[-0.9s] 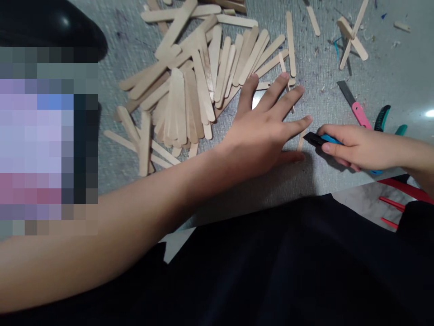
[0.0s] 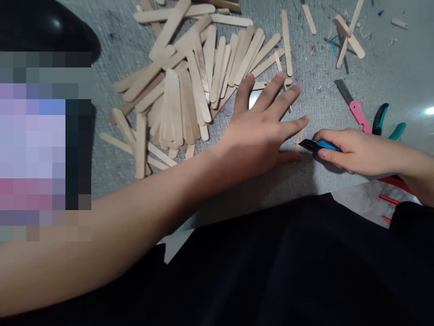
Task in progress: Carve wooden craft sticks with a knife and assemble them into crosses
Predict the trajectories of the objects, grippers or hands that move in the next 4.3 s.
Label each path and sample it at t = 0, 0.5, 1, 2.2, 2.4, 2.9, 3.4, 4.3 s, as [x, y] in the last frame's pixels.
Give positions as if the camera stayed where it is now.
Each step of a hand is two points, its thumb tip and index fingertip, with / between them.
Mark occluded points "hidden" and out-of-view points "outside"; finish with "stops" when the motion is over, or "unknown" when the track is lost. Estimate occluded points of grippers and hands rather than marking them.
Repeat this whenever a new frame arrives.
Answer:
blue utility knife: [327, 146] [344, 126] [331, 117] [319, 113] [321, 122] [328, 124] [327, 128] [329, 129]
slotted wooden craft stick: [300, 139] [299, 140] [293, 138] [293, 119] [301, 108] [308, 116] [311, 119] [309, 125]
left hand: [296, 153]/[307, 122] [296, 153]/[303, 123] [295, 159]/[295, 125] [304, 131]/[290, 70] [301, 139]/[300, 83] [305, 146]/[319, 109] [305, 149]/[324, 107] [311, 155]/[331, 105]
right hand: [313, 154]/[323, 156] [331, 134]/[331, 119] [325, 124]/[324, 106] [308, 126]/[305, 107] [309, 138]/[308, 117] [310, 143]/[321, 124] [314, 148]/[317, 125] [313, 148]/[316, 126]

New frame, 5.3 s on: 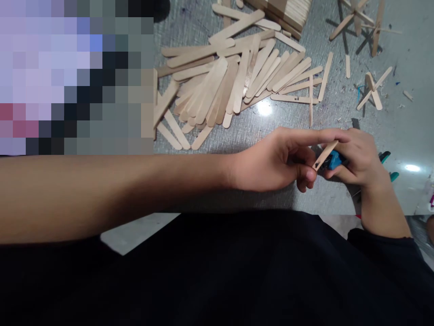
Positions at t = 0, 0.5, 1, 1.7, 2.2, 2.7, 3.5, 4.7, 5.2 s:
blue utility knife: [334, 160] [335, 154] [341, 158] [338, 159] [332, 139] [331, 140] [327, 144] stops
pink craft knife: [355, 124] [355, 124] [355, 124] [355, 124] [355, 124] [355, 124] hidden [357, 119] [405, 176]
slotted wooden craft stick: [325, 155] [325, 145] [330, 147] [330, 153] [300, 101] [317, 115] [323, 97] [308, 101] [316, 106]
left hand: [322, 181]/[352, 149] [326, 175]/[351, 136] [335, 184]/[360, 137] [331, 181]/[347, 132] [309, 122]/[300, 101] [324, 136]/[306, 120] [334, 116]/[303, 120] [316, 116]/[290, 128] [321, 129]/[296, 133]
right hand: [322, 176]/[314, 148] [323, 172]/[322, 146] [330, 177]/[328, 152] [332, 180]/[324, 156] [341, 135]/[342, 134] [354, 150]/[355, 148] unknown

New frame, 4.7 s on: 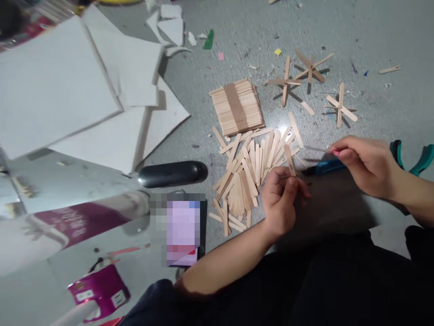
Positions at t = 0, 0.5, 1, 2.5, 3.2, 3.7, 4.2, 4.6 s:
pink craft knife: [332, 152] outside outside [326, 150] stops
teal-handled pliers: [410, 161] [410, 161] [410, 161] [357, 141] [328, 148] [324, 155] [326, 151] [337, 122]
slotted wooden craft stick: [290, 160] [296, 163] [306, 166] [306, 185] [288, 179] [287, 184] [288, 173] [283, 171]
left hand: [298, 176]/[291, 181] [306, 184]/[298, 181] [311, 184]/[302, 176] [312, 206]/[304, 194] [304, 201]/[302, 190] [310, 207]/[304, 190] [302, 184]/[301, 186] [300, 179]/[296, 191]
right hand: [337, 153]/[330, 157] [404, 161]/[415, 152] [411, 148]/[420, 154] [350, 144]/[349, 133] [323, 150]/[319, 143] [322, 158]/[314, 151] [328, 156]/[320, 149] [335, 129]/[333, 113]

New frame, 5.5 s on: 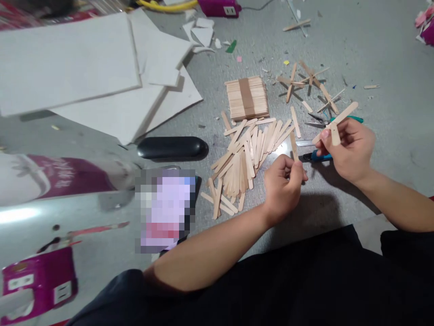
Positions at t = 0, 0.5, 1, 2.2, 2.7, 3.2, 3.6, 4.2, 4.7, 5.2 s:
slotted wooden craft stick: [294, 149] [295, 146] [300, 149] [299, 149] [296, 157] [294, 151] [294, 156] [299, 153] [289, 144] [285, 149]
wooden craft stick cross: [336, 124] [317, 154] [313, 164] [300, 162] [307, 148] [308, 157] [312, 162] [318, 162] [329, 175] [321, 158]
left hand: [302, 158]/[297, 175] [305, 159]/[296, 178] [310, 171]/[302, 179] [304, 164]/[303, 171] [300, 163]/[294, 183] [288, 157]/[297, 168] [295, 157]/[295, 170] [310, 166]/[302, 162] [302, 156]/[292, 155] [295, 146]/[281, 145]
right hand: [318, 131]/[325, 143] [308, 154]/[308, 160] [299, 163]/[305, 172] [303, 164]/[298, 165] [306, 157]/[306, 161] [310, 163]/[306, 162] [317, 159]/[311, 161] [321, 156]/[315, 159] [329, 172]/[324, 173] [322, 155]/[330, 161]

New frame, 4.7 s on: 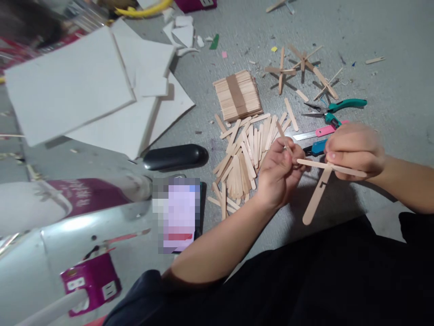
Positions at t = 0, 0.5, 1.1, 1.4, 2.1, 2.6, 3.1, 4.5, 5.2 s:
slotted wooden craft stick: [284, 139] [281, 144] [288, 148] [289, 148] [290, 148] [288, 148] [295, 149] [289, 143] [297, 146]
wooden craft stick cross: [328, 170] [319, 150] [316, 154] [314, 152] [312, 153] [312, 152] [313, 154] [312, 135] [315, 134]
left hand: [297, 151]/[290, 150] [290, 141]/[278, 140] [295, 142]/[274, 129] [297, 143]/[277, 127] [301, 142]/[282, 130] [299, 142]/[278, 125] [296, 143]/[288, 134] [298, 138]/[288, 136] [304, 144]/[305, 154]
right hand: [330, 165]/[325, 167] [322, 147]/[332, 152] [322, 149]/[324, 157] [319, 149]/[313, 154] [313, 154]/[323, 152] [314, 155]/[327, 152] [311, 155]/[325, 150] [313, 133]/[314, 138] [313, 135]/[312, 141]

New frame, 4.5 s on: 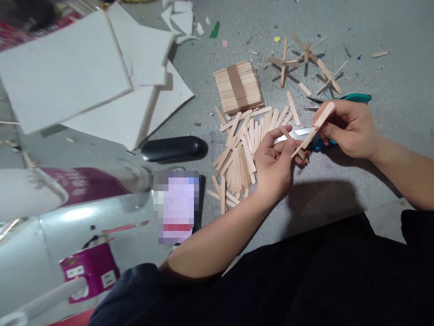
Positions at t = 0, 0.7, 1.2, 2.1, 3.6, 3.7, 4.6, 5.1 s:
slotted wooden craft stick: [290, 138] [298, 140] [306, 143] [303, 143] [296, 135] [297, 133] [299, 137] [299, 140]
wooden craft stick cross: [314, 129] [317, 129] [316, 150] [314, 152] [322, 122] [325, 119] [315, 143] [314, 148]
left hand: [300, 132]/[289, 130] [306, 138]/[306, 149] [305, 143]/[305, 152] [303, 145]/[305, 152] [298, 138]/[298, 140] [301, 139]/[297, 136] [306, 144]/[292, 130] [304, 147]/[276, 116]
right hand: [315, 127]/[316, 133] [315, 130]/[314, 136] [312, 155]/[312, 151] [313, 147]/[304, 144] [314, 133]/[319, 138] [321, 122]/[317, 125] [316, 134]/[320, 145] [315, 134]/[322, 149]

